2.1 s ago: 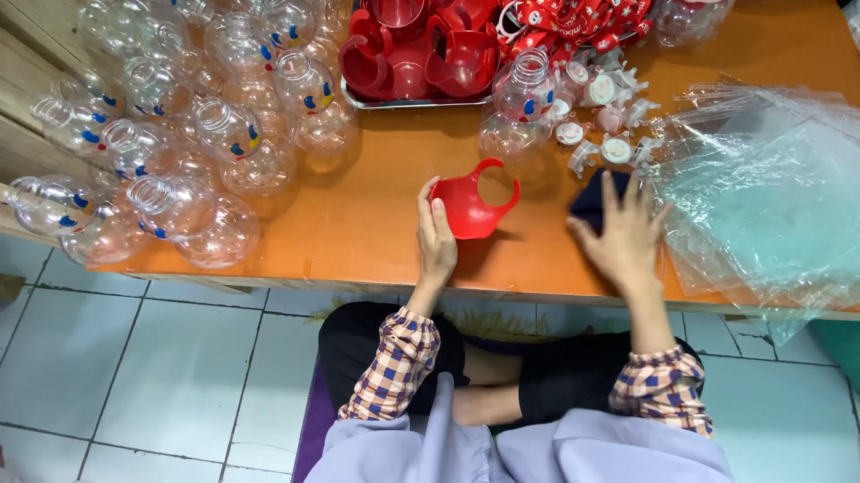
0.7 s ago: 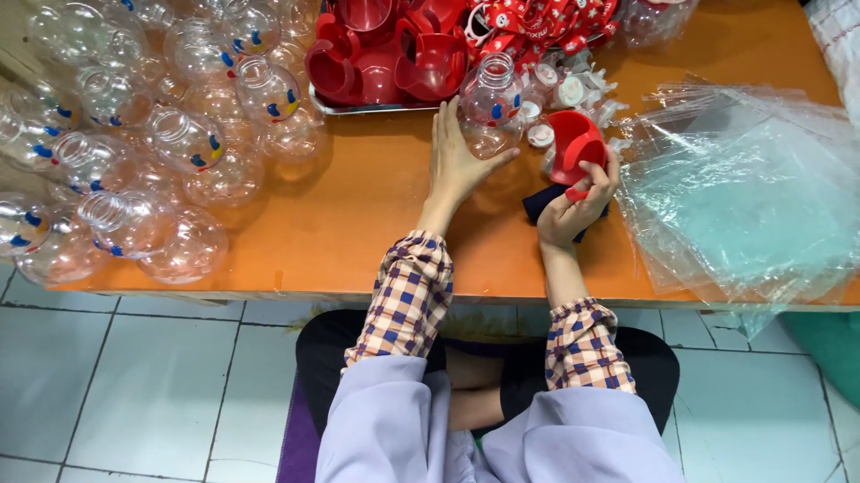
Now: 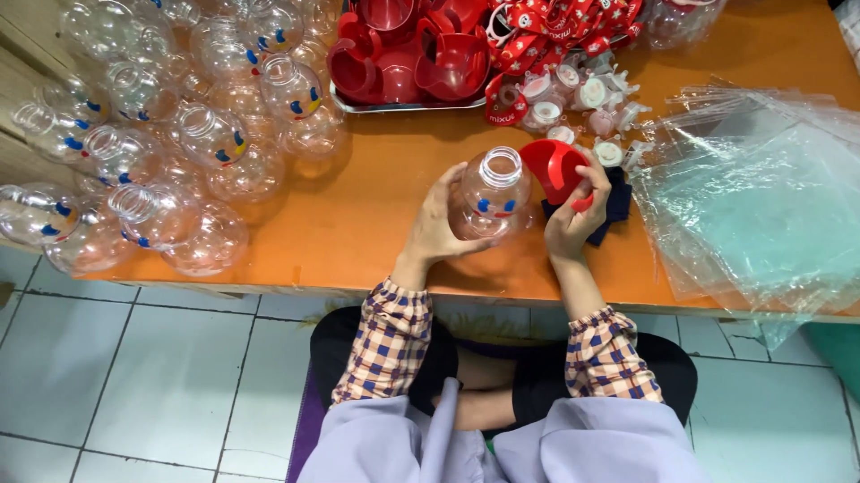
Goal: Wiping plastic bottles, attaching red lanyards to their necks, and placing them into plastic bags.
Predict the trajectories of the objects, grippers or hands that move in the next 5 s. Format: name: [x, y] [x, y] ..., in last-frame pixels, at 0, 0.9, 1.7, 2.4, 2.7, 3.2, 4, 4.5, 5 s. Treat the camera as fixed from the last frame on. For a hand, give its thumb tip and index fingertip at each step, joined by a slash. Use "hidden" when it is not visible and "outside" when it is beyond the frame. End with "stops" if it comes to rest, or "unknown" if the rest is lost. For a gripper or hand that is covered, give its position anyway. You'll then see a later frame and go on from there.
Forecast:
red plastic cape collar: [556, 170] [488, 158] [500, 156] [491, 160] stops
left hand: [497, 249]/[464, 161] [502, 255]/[482, 167] [513, 243]/[493, 171] [509, 237]/[480, 186] stops
right hand: [588, 181]/[576, 168] [506, 161]/[487, 148] [525, 166]/[517, 162] [530, 173]/[515, 152] [531, 180]/[513, 162] [527, 176]/[513, 157] [538, 174]/[511, 179] stops

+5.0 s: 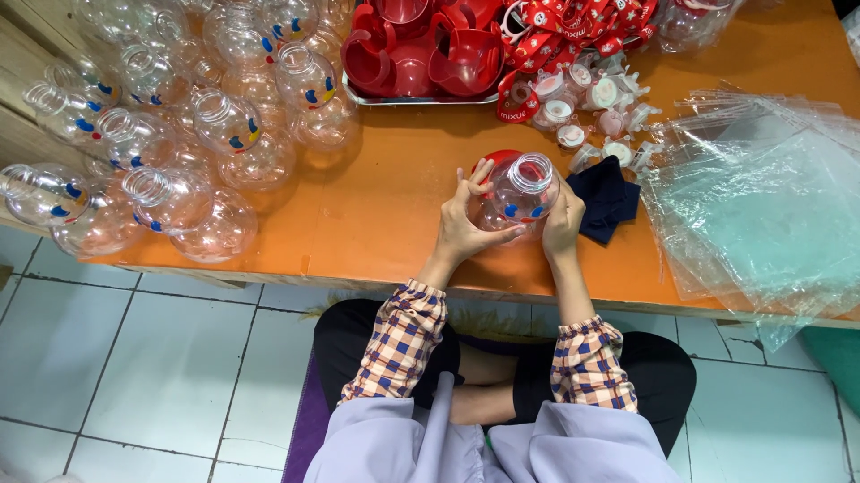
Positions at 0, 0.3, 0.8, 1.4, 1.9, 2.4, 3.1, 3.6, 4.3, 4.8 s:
clear snowman-shaped plastic bottle: [519, 193] [514, 185] [516, 183] [511, 170] [510, 175] [507, 177] [504, 179] [506, 178] [509, 172] [499, 165]
red plastic cape collar: [504, 164] [506, 188] [510, 187] [508, 177] [507, 182] [503, 180] [492, 180] [499, 182] [506, 177] [496, 172]
white crown-shaped bottle cap: [583, 157] [583, 157] [583, 157] [588, 157] [613, 101] [516, 135] [521, 134] [521, 133] [581, 95] [582, 135]
left hand: [524, 231]/[493, 190] [525, 226]/[482, 190] [524, 227]/[488, 175] [523, 216]/[474, 164] [527, 221]/[477, 162] [528, 218]/[475, 161] [530, 219]/[480, 162] [530, 217]/[478, 160] [527, 213]/[474, 159] [524, 204]/[467, 155]
right hand: [552, 179]/[527, 181] [542, 196]/[535, 168] [546, 198]/[551, 182] [571, 157]/[593, 137] [588, 121]/[623, 92] [516, 159]/[505, 118] [487, 152]/[549, 128] [504, 152]/[521, 132] [565, 93]/[590, 78] [572, 142]/[585, 120]

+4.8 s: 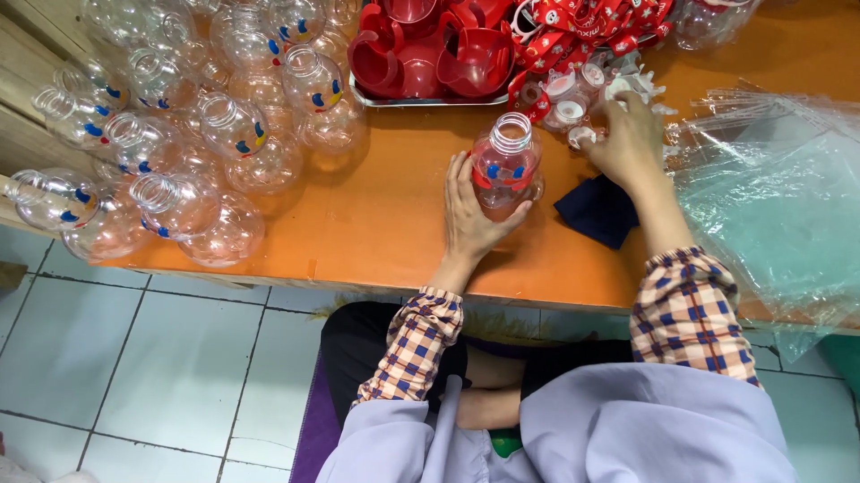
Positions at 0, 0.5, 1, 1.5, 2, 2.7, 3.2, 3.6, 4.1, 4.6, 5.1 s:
clear snowman-shaped plastic bottle: [505, 166] [510, 168] [516, 174] [517, 177] [514, 179] [510, 178] [517, 177] stops
white crown-shaped bottle cap: hidden [577, 122] [584, 112] [526, 136] [528, 136] [526, 133] [531, 136] stops
left hand: [530, 206]/[473, 156] [533, 209]/[478, 156] [533, 217]/[482, 159] stops
right hand: [581, 141]/[594, 118] [564, 142]/[571, 126] [616, 85]/[588, 95] [543, 100]/[539, 106] [527, 160]/[519, 130] [495, 141]/[549, 125] [545, 146]/[559, 108] [504, 155]/[544, 121] [507, 150]/[540, 99] [497, 142]/[539, 95] [508, 147]/[534, 92]

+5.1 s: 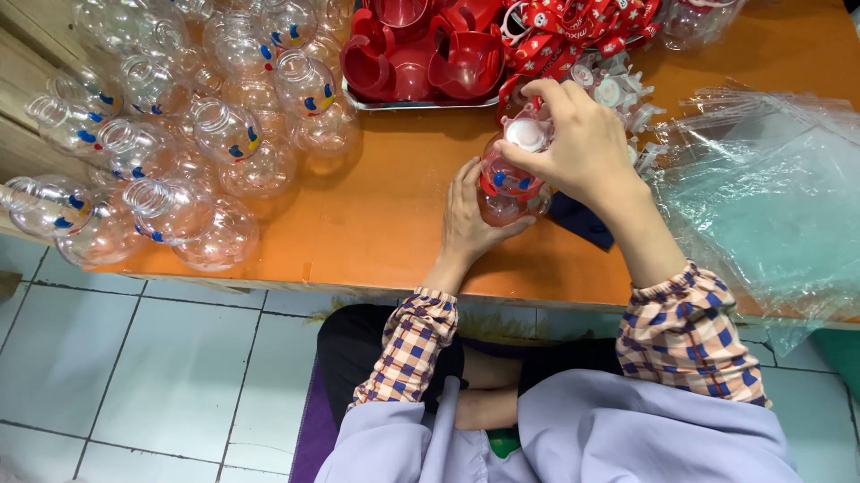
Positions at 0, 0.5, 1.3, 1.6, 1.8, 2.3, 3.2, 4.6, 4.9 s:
white crown-shaped bottle cap: [525, 133] [562, 90] hidden hidden hidden hidden hidden hidden hidden
white crown-shaped bottle cap: hidden hidden hidden [571, 112] [580, 86] [521, 133] [521, 132] [575, 85] [570, 90]
right hand: [500, 147]/[526, 92] [540, 96]/[570, 42] [562, 135]/[557, 102] [569, 115]/[574, 108] [595, 71]/[600, 65] [518, 106]/[520, 96] [500, 153]/[521, 113] [559, 99]/[574, 55] [583, 128]/[576, 105]

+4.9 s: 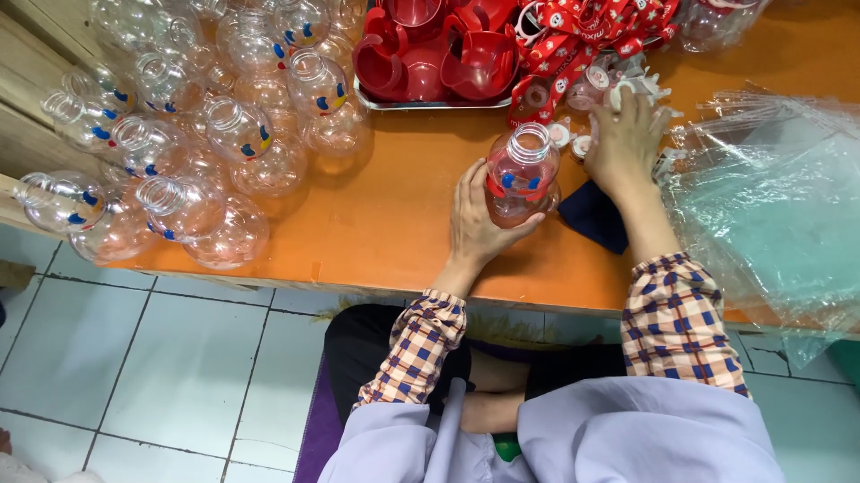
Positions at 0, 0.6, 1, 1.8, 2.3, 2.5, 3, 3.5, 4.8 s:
white crown-shaped bottle cap: [582, 145] [572, 143] [585, 99] [532, 139] [534, 143] [530, 138] [534, 140] [524, 141] [532, 136]
right hand: [597, 131]/[590, 106] [555, 143]/[560, 139] [599, 102]/[594, 92] [514, 162]/[539, 129] [529, 165]/[537, 120] [516, 160]/[547, 132] [556, 155]/[547, 118] [542, 166]/[529, 126] [514, 150]/[546, 140]

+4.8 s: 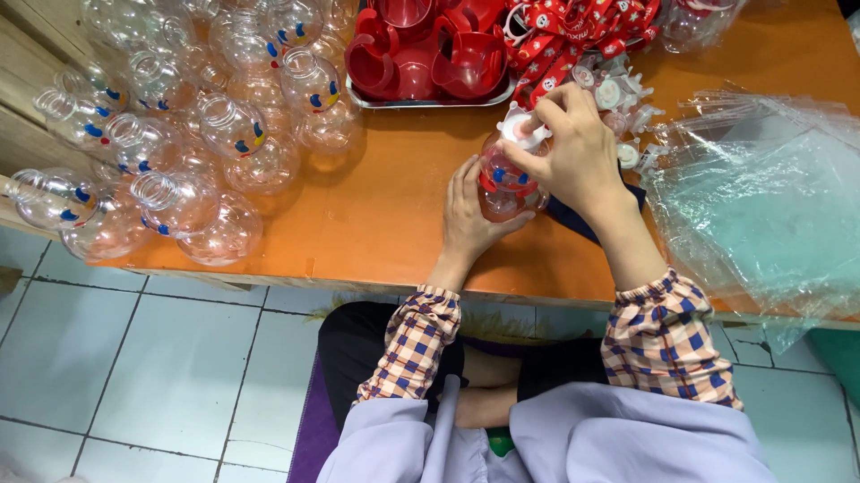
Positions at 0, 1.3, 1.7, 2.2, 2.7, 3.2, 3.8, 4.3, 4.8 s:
white crown-shaped bottle cap: [523, 129] [521, 134] [541, 106] [582, 123] hidden hidden hidden hidden hidden
white crown-shaped bottle cap: hidden hidden hidden hidden [567, 135] [573, 116] [525, 133] stops
right hand: [506, 144]/[537, 134] [488, 140]/[533, 127] [535, 120]/[548, 101] [570, 122]/[581, 105] [554, 160]/[565, 150] [582, 116]/[582, 114] [519, 150]/[520, 128] [498, 136]/[538, 129] [501, 158]/[538, 132]

